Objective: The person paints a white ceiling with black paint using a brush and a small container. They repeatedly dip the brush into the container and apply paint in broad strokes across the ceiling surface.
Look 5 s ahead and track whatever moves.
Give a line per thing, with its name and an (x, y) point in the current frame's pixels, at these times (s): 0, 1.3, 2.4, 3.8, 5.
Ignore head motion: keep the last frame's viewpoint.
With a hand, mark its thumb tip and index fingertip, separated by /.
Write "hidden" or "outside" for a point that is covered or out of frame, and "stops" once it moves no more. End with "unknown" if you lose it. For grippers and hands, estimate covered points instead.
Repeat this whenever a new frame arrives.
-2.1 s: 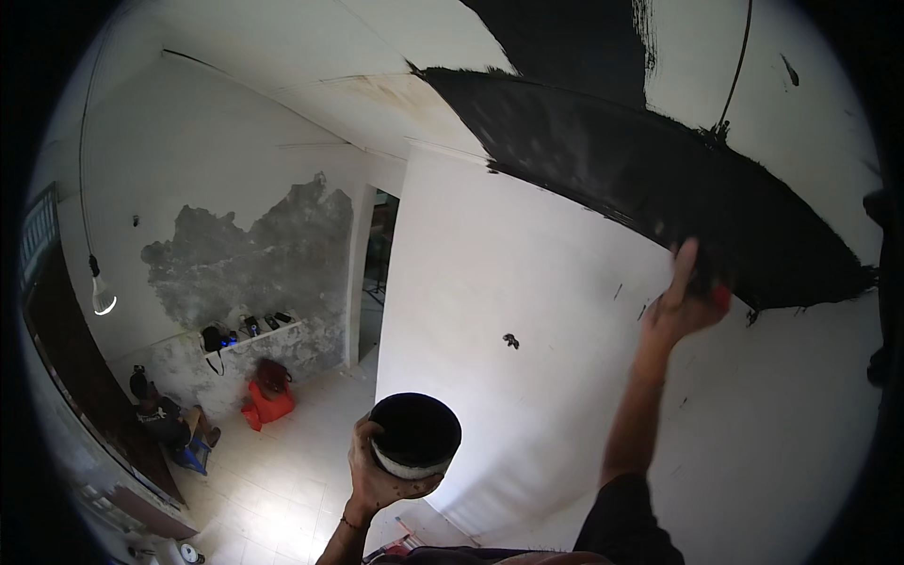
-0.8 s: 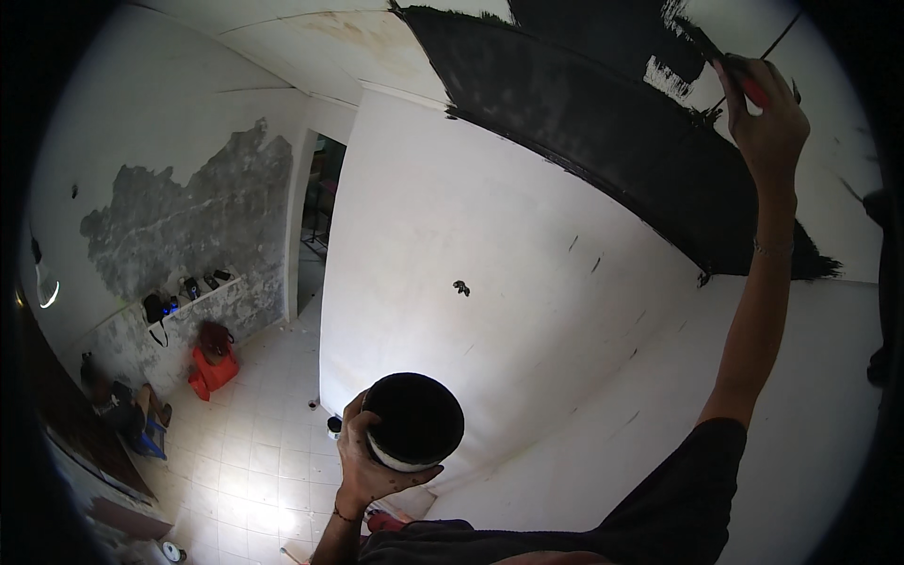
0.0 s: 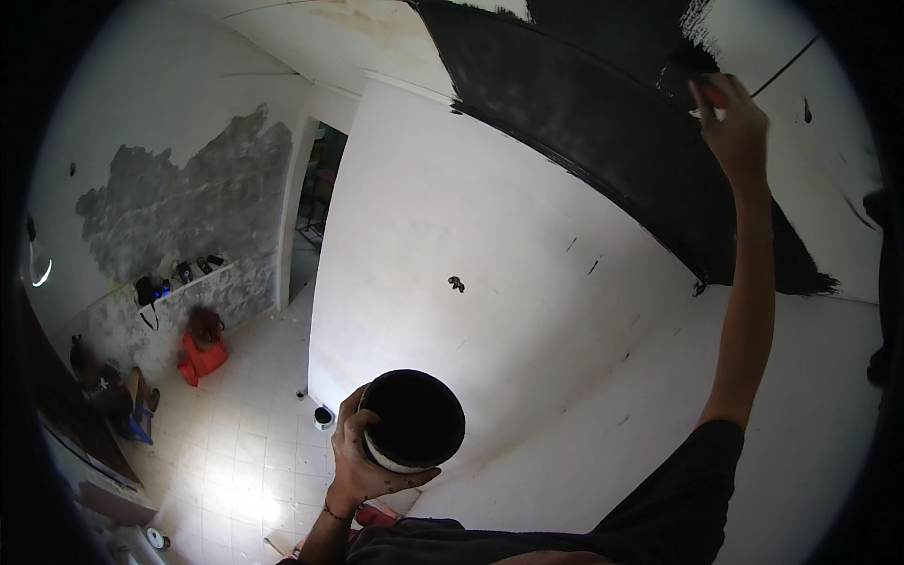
small white round paint container: (412, 421) (411, 418) (409, 425) (400, 438) (397, 428)
paintbrush with red-tipped handle: (696, 83) (776, 21) (666, 124) hidden hidden
left hand: (434, 469)/(379, 412) (433, 466)/(377, 410) (429, 471)/(376, 413) (426, 486)/(366, 425) (419, 477)/(357, 417)
right hand: (695, 84)/(705, 78) (778, 33)/(786, 17) (652, 134)/(649, 135) unknown

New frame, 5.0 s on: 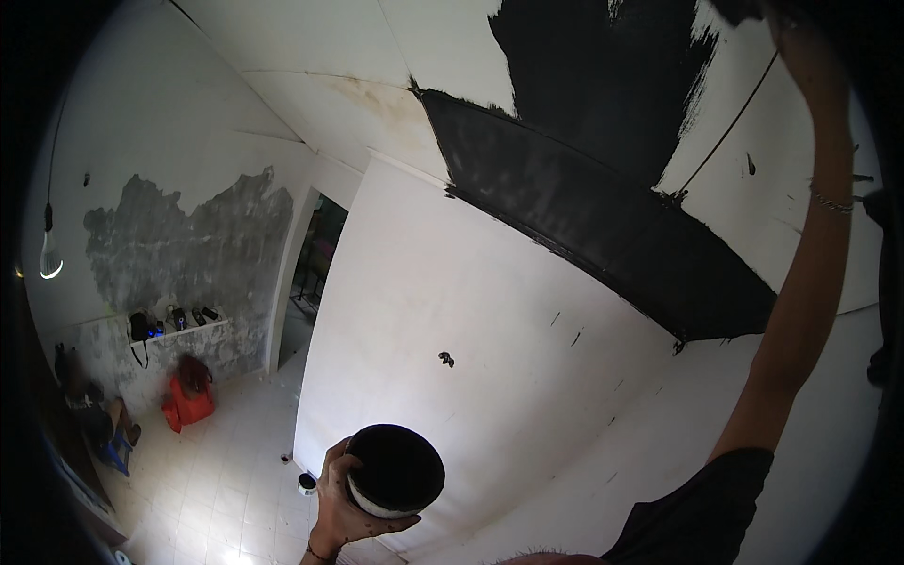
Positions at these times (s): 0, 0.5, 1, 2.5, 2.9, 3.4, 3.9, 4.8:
small white round paint container: (395, 470) (389, 479) (394, 477) (349, 475) (353, 475) (350, 475) (334, 473) (321, 479)
paintbrush with red-tipped handle: hidden (669, 154) (664, 39) (555, 28) (544, 55) (537, 29) (515, 18) (489, 228)
left hand: (414, 516)/(359, 457) (409, 525)/(355, 465) (416, 523)/(362, 463) (382, 520)/(315, 469) (384, 521)/(319, 468) (383, 520)/(315, 466) (368, 517)/(298, 469) (360, 520)/(286, 478)

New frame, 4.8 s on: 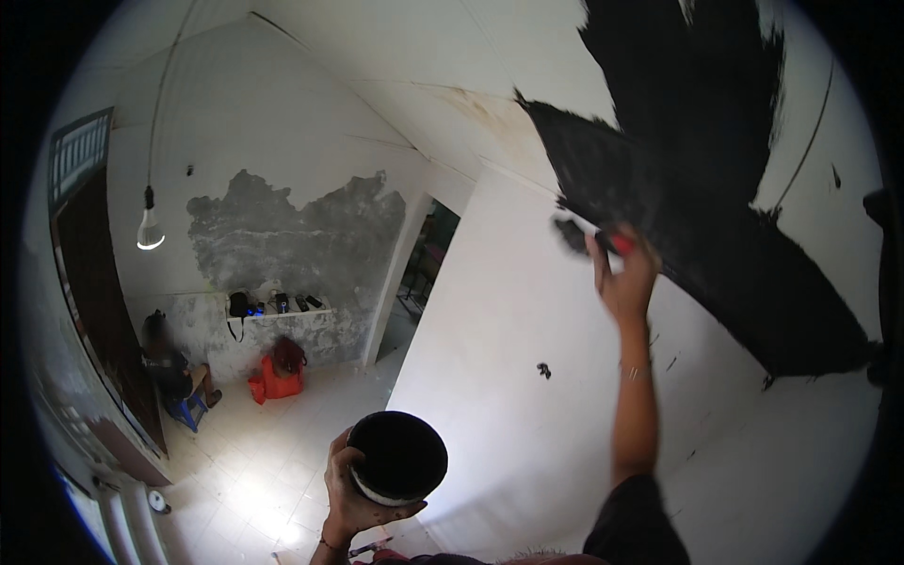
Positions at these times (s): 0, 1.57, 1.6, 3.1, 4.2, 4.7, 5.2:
small white round paint container: (397, 458) (454, 453) (455, 453) (463, 448) (458, 448) (468, 449) (475, 456)
paintbrush with red-tipped handle: (593, 239) (481, 442) (485, 443) (522, 429) (518, 436) (522, 439) (528, 447)
left hand: (422, 503)/(363, 450) (475, 485)/(442, 451) (476, 485)/(443, 451) (481, 480)/(449, 445) (470, 481)/(444, 442) (478, 483)/(456, 441) (483, 493)/(462, 447)
right hand: (594, 244)/(601, 244) (473, 439)/(482, 440) (475, 438)/(485, 439) (520, 422)/(531, 420) (510, 433)/(518, 431) (519, 433)/(527, 433) (524, 440)/(529, 444)

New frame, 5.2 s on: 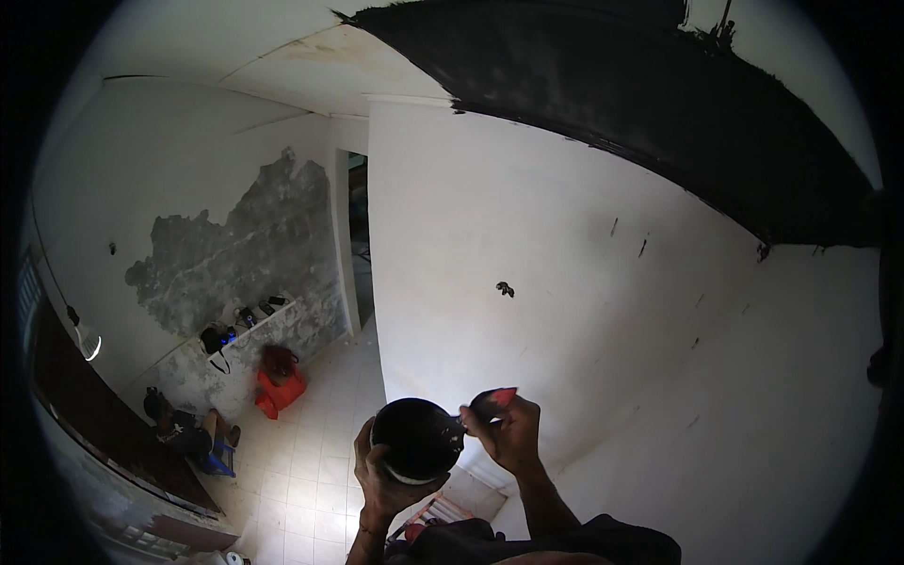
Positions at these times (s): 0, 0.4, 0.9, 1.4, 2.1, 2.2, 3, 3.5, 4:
small white round paint container: (415, 441) (425, 446) (431, 449) (433, 436) (436, 446) (436, 447) (433, 454) (437, 456) (442, 459)
paintbrush with red-tipped handle: (469, 417) (483, 427) (485, 431) (515, 391) (731, 32) (728, 31) (724, 30) (740, 47) (700, 17)
left hand: (444, 474)/(389, 441) (454, 479)/(401, 444) (457, 481)/(404, 445) (460, 478)/(398, 433) (461, 485)/(403, 438) (462, 486)/(404, 439) (461, 495)/(402, 448) (463, 497)/(404, 451) (468, 502)/(411, 452)
right hand: (461, 411)/(470, 413) (479, 416)/(486, 421) (491, 413)/(498, 416) (532, 412)/(530, 389) (726, 35)/(741, 24) (706, 30)/(716, 15) (720, 24)/(726, 10) (719, 39)/(726, 26) (697, 21)/(698, 3)

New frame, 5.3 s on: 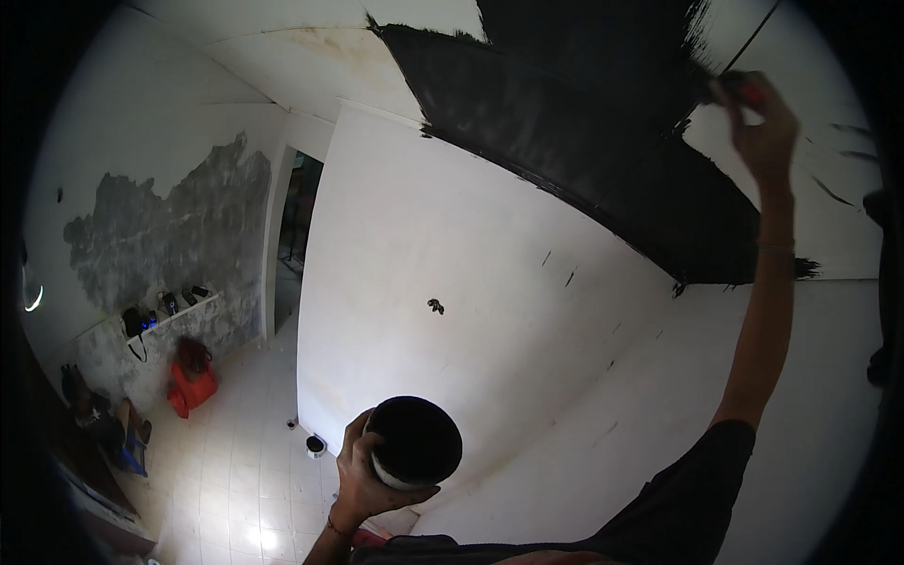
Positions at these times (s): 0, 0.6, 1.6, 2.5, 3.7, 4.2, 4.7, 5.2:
paintbrush with red-tipped handle: (719, 88) (760, 78) (746, 101) (727, 125) (673, 155) (657, 170) (737, 98) (675, 140)
right hand: (720, 81)/(732, 74) (760, 81)/(767, 71) (739, 102)/(747, 92) (726, 122)/(734, 112) (662, 151)/(671, 159) (643, 179)/(653, 186) (723, 90)/(740, 89) (667, 141)/(682, 137)

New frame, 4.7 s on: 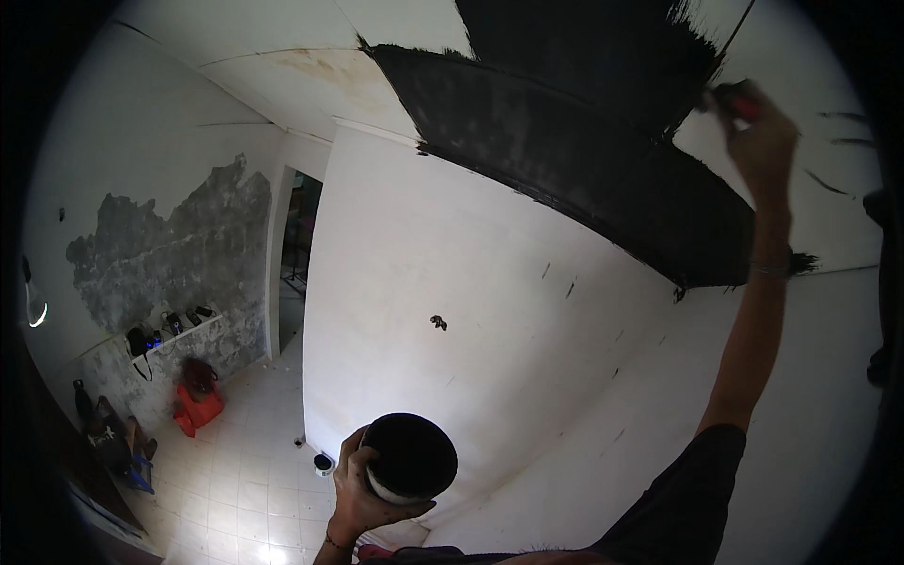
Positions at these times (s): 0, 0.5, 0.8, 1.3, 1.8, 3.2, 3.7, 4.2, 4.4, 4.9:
small white round paint container: (408, 458) (402, 461) (397, 462) (399, 459) (405, 460) (395, 462) (398, 463) (384, 460) (380, 457) (354, 464)
paintbrush with red-tipped handle: (723, 99) (665, 146) (720, 101) (746, 49) (741, 7) (768, 30) (751, 42) (577, 300) (493, 384) (383, 441)
left hand: (431, 501)/(379, 448) (427, 505)/(372, 452) (422, 505)/(367, 453) (423, 503)/(367, 451) (428, 505)/(372, 450) (419, 508)/(364, 452) (422, 507)/(367, 450) (411, 503)/(350, 455) (411, 496)/(348, 458) (390, 490)/(337, 472)
right hand: (709, 92)/(726, 89) (656, 148)/(671, 142) (710, 102)/(725, 100) (754, 55)/(766, 46) (758, 20)/outside (760, 38)/(768, 26) (741, 31)/(758, 24) unknown

